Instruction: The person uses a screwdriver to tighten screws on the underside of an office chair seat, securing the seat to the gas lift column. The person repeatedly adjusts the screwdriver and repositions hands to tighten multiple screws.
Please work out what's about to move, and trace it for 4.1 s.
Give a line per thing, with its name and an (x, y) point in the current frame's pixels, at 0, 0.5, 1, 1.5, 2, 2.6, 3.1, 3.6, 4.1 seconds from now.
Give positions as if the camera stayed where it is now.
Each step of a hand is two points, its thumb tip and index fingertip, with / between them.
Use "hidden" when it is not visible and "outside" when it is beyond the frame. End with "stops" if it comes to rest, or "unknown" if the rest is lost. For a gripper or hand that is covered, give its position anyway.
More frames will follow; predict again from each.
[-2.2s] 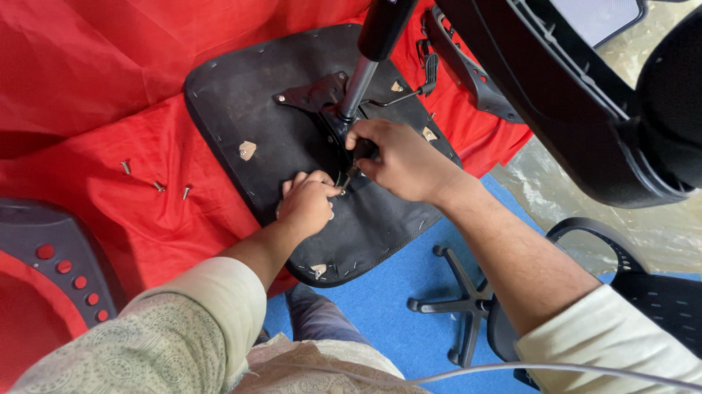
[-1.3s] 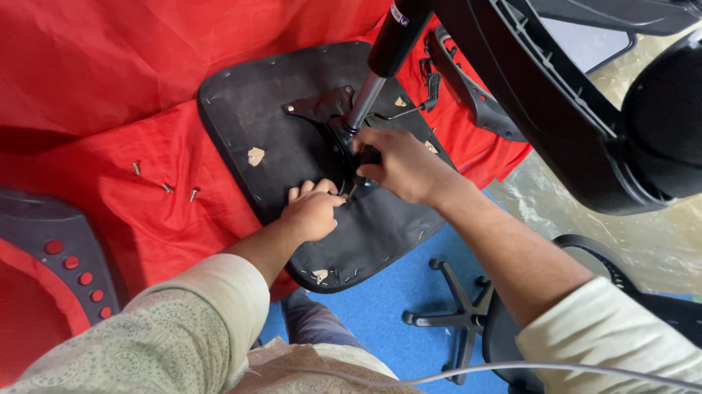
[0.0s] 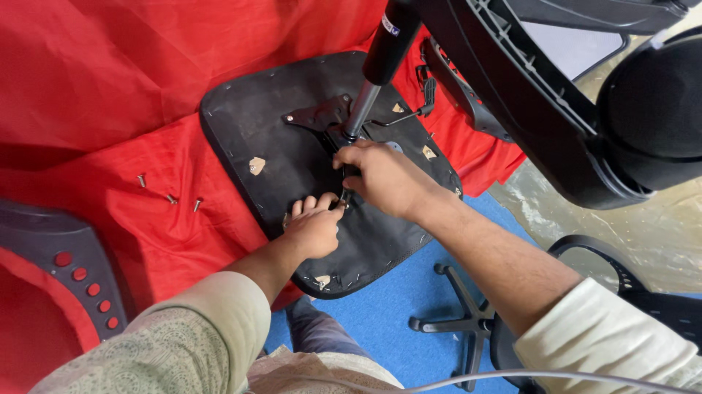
black-handled screwdriver: (350, 177) (351, 177) (353, 176) (360, 181) (369, 185) (380, 188) (363, 151) (328, 86) (322, 73)
left hand: (331, 237)/(344, 210) (336, 239)/(341, 207) (338, 240)/(346, 210) (337, 240)/(345, 212) (334, 243)/(345, 211) (331, 234)/(343, 209) (326, 198)/(330, 191) (281, 143)/(282, 112) (283, 137)/(291, 108)
right hand: (346, 186)/(336, 162) (346, 180)/(366, 170) (349, 179)/(357, 167) (373, 179)/(367, 172) (369, 195)/(371, 163) (394, 163)/(410, 169) (377, 156)/(388, 135) (341, 91)/(342, 64) (331, 80)/(330, 50)

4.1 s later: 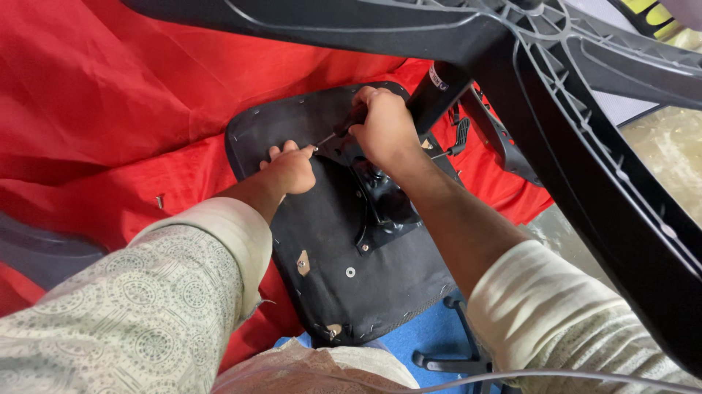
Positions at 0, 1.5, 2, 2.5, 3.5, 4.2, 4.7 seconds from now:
black-handled screwdriver: (348, 125) (333, 99) (333, 94) (325, 96) (326, 110) stops
left hand: (300, 177)/(311, 146) (332, 117)/(335, 108) (335, 115)/(329, 108) (335, 119)/(331, 111) (338, 131)/(330, 125) (333, 125)/(325, 124) (331, 130)/(316, 128)
right hand: (355, 132)/(358, 103) (331, 91)/(334, 55) (332, 96)/(329, 63) (319, 104)/(307, 84) (321, 123)/(329, 96) (313, 110)/(314, 80) (318, 110)/(312, 81)

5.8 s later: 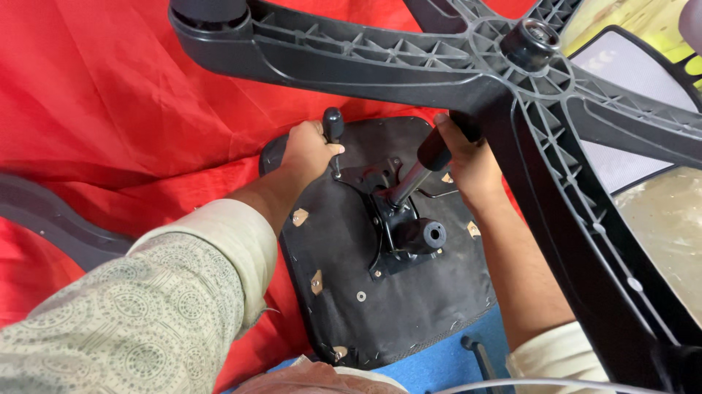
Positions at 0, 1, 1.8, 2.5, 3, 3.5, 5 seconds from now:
black-handled screwdriver: (333, 132) (350, 130) (342, 134) (338, 129) (331, 131) (336, 124) (326, 128)
right hand: (441, 120)/(441, 126) (346, 139)/(352, 96) (334, 135)/(327, 109) (330, 135)/(336, 114) (331, 131)/(321, 97) (333, 129)/(334, 107) (312, 132)/(311, 112)

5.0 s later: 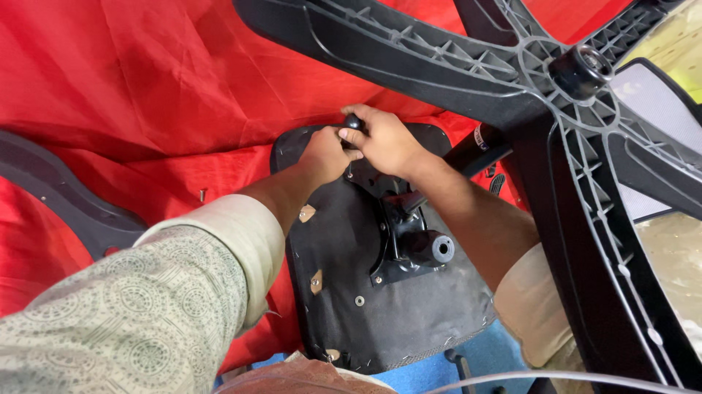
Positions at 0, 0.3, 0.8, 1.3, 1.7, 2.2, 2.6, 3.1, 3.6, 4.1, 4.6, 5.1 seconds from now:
black-handled screwdriver: (351, 131) (350, 136) (343, 138) (361, 137) (361, 139) (358, 142) (365, 142) (368, 141) (369, 141) (362, 147) (354, 137) (358, 137)
left hand: (360, 155)/(355, 144) (357, 155)/(353, 145) (351, 161)/(352, 147) (327, 180)/(335, 173) (326, 186)/(339, 173) (318, 185)/(336, 168) (324, 180)/(345, 162) (342, 156)/(363, 146) (341, 159)/(361, 148) (348, 161)/(359, 153) (359, 157)/(357, 149) (363, 161)/(359, 151)
right hand: (339, 134)/(341, 114) (336, 143)/(338, 132) (332, 149)/(335, 128) (353, 147)/(363, 125) (349, 146)/(365, 120) (357, 149)/(354, 121) (352, 147)/(372, 132) (368, 154)/(365, 132) (369, 154)/(366, 134) (363, 160)/(358, 143) (349, 145)/(351, 122) (351, 139)/(366, 127)

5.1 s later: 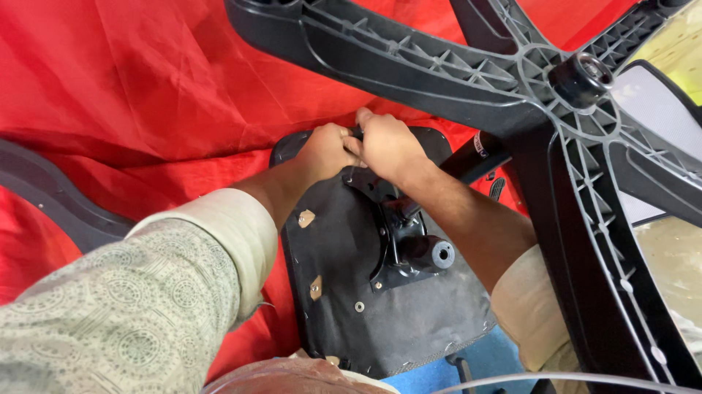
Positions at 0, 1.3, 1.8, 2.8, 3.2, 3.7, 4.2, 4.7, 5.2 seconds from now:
black-handled screwdriver: (355, 140) (358, 129) (362, 126) (343, 131) (346, 133) (344, 135) (351, 139) (352, 131) (360, 131)
left hand: (361, 164)/(357, 154) (365, 153)/(354, 147) (368, 151)/(359, 142) (352, 152)/(346, 147) (356, 159)/(345, 147) (353, 161)/(348, 146) (357, 160)/(352, 144) (359, 155)/(351, 145) (370, 155)/(369, 147)
right hand: (348, 142)/(364, 130) (346, 132)/(363, 121) (350, 126)/(369, 118) (340, 134)/(336, 102) (337, 137)/(344, 116) (331, 142)/(333, 123) (346, 141)/(338, 121) (347, 131)/(345, 98) (347, 131)/(368, 123)

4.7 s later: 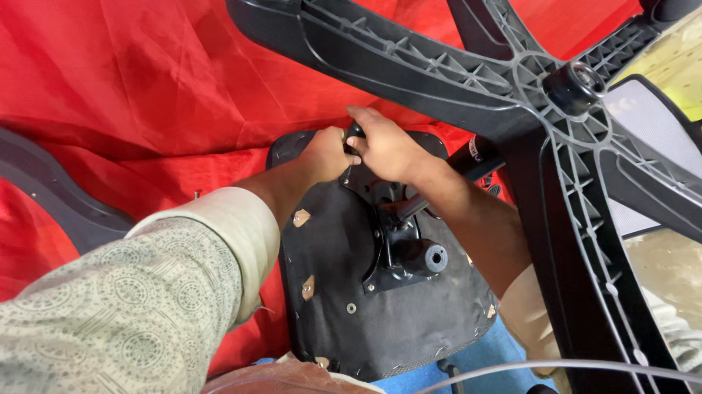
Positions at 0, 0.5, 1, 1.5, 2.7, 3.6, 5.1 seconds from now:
black-handled screwdriver: (353, 139) (361, 139) (352, 141) (340, 141) (346, 133) (336, 140) (339, 135)
left hand: (359, 162)/(350, 152) (369, 163)/(369, 155) (359, 167)/(351, 159) (352, 158)/(345, 152) (351, 154)/(351, 144) (342, 165)/(341, 153) (349, 161)/(341, 154)
right hand: (348, 138)/(348, 106) (348, 138)/(369, 132) (339, 145)/(353, 134) (329, 147)/(333, 129) (347, 134)/(339, 108) (327, 150)/(328, 130) (325, 142)/(336, 122)

